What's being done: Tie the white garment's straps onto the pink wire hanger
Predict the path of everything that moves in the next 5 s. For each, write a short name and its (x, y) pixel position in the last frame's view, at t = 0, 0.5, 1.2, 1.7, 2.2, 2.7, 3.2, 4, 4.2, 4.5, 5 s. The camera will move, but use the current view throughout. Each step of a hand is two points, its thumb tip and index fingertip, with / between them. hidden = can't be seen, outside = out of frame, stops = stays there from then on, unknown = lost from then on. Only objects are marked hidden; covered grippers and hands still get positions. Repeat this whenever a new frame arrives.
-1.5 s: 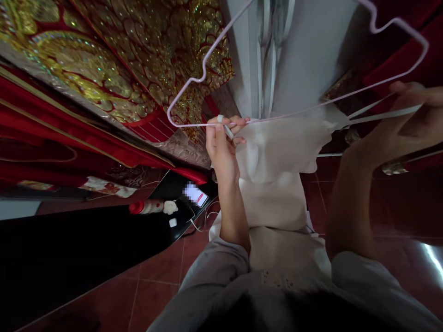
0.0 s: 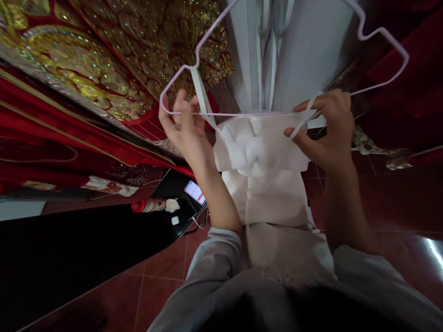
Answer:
pink wire hanger: (284, 53) (286, 52) (298, 50) (280, 51) (286, 50) (285, 44) (302, 46) (293, 42) (293, 43) (298, 49) (304, 45)
white strappy garment: (264, 173) (268, 173) (268, 175) (266, 178) (266, 176) (271, 174) (276, 175) (265, 176) (265, 176) (265, 175) (273, 175)
left hand: (182, 100)/(167, 96) (201, 110)/(187, 110) (207, 113)/(195, 115) (198, 106)/(210, 108) (204, 117)/(215, 114) (206, 111)/(218, 121) (214, 115)/(223, 122) (198, 109)/(178, 86) (217, 95)/(207, 85) (201, 89)/(194, 96) (210, 116)/(215, 121)

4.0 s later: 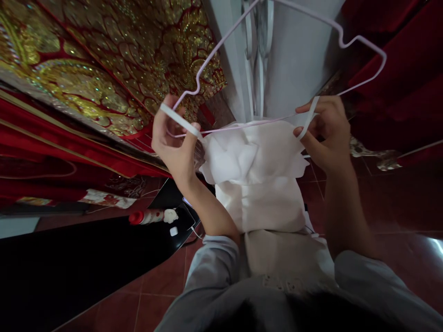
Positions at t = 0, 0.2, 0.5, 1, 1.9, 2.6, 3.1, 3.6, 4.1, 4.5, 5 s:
pink wire hanger: (271, 65) (272, 65) (277, 69) (282, 66) (271, 66) (267, 70) (268, 70) (272, 68) (274, 66) (279, 67) (272, 66)
white strappy garment: (258, 183) (257, 183) (258, 182) (265, 182) (266, 182) (259, 186) (259, 185) (266, 182) (266, 179) (266, 181) (261, 182)
left hand: (191, 123)/(171, 103) (208, 110)/(198, 102) (193, 105)/(187, 111) (202, 129)/(208, 132) (208, 134)/(208, 137) (217, 143)/(226, 143) (170, 145)/(175, 132) (200, 133)/(211, 134) (201, 133)/(210, 137) (204, 133)/(215, 133) (185, 140)/(165, 126)
right hand: (292, 134)/(295, 115) (290, 137)/(298, 115) (289, 137)/(298, 115) (344, 116)/(389, 74) (321, 85)/(343, 40) (264, 146)/(265, 126) (265, 147)/(264, 125) (305, 123)/(335, 85) (346, 64)/outside (301, 125)/(311, 103) (275, 143)/(280, 119)

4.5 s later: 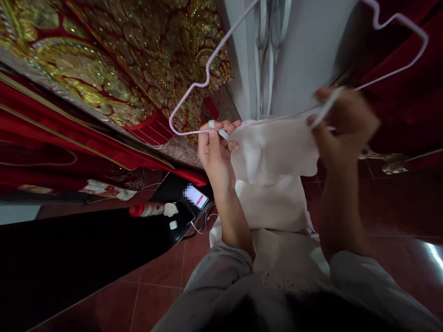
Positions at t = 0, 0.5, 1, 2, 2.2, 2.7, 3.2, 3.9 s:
pink wire hanger: (296, 57) (288, 56) (298, 56) (294, 58) (295, 58) (294, 53) (286, 59) (286, 55)
left hand: (211, 126)/(221, 127) (190, 132)/(170, 116) (184, 92)/(190, 103) (197, 118)/(206, 126) (205, 125)/(213, 128) (139, 115)/(157, 97) (194, 119)/(209, 126) (197, 119)/(210, 129)
right hand: (314, 122)/(325, 99) (282, 141)/(289, 116) (283, 142)/(294, 114) (327, 97)/(356, 31) (285, 140)/(289, 113) (286, 136)/(287, 116) unknown

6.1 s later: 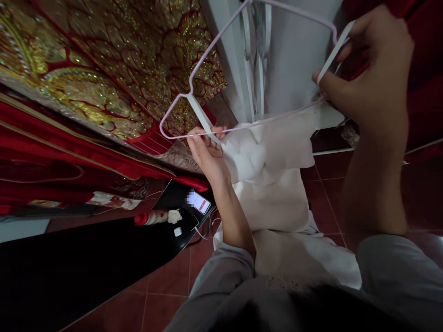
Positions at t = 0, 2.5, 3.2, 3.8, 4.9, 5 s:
pink wire hanger: (267, 66) (266, 69) (275, 67) (276, 65) (271, 66) (271, 66)
white strappy garment: (270, 179) (263, 177) (264, 180) (260, 181) (267, 179) (268, 179)
left hand: (194, 131)/(202, 135) (200, 130)/(212, 134) (202, 133)/(216, 134) (211, 129)/(188, 111) (199, 125)/(210, 129) (199, 125)/(209, 130)

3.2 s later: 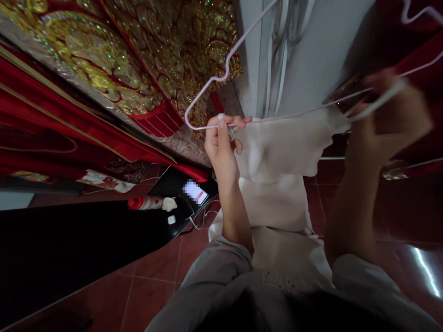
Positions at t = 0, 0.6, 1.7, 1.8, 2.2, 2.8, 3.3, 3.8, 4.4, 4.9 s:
pink wire hanger: (315, 53) (313, 53) (306, 54) (305, 55) (308, 58) (305, 55) (299, 53) (304, 49) (314, 54) (315, 51)
left hand: (220, 118)/(231, 123) (230, 116)/(207, 92) (217, 110)/(225, 117) (215, 111)/(224, 118) (221, 113)/(228, 117) (143, 80)/(174, 65) (209, 109)/(222, 117) (212, 112)/(224, 121) (213, 124)/(215, 115) (235, 106)/(217, 90)
right hand: (351, 122)/(375, 88) (294, 135)/(302, 111) (374, 68)/(391, 41) unknown

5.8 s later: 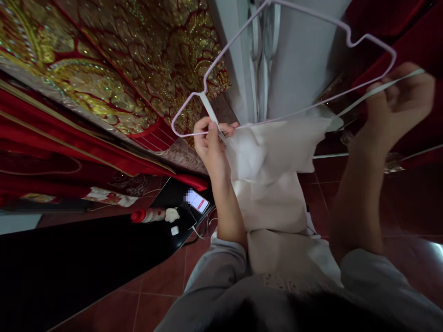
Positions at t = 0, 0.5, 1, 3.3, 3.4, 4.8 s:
pink wire hanger: (284, 65) (280, 69) (292, 66) (294, 65) (290, 67) (267, 70)
left hand: (209, 118)/(213, 122) (210, 120)/(211, 125) (226, 130)/(226, 130) (207, 124)/(216, 129) (208, 125)/(216, 128) (184, 118)/(198, 121)
right hand: (368, 90)/(387, 69) (320, 95)/(334, 46) (272, 145)/(269, 124) (350, 108)/(365, 72) unknown

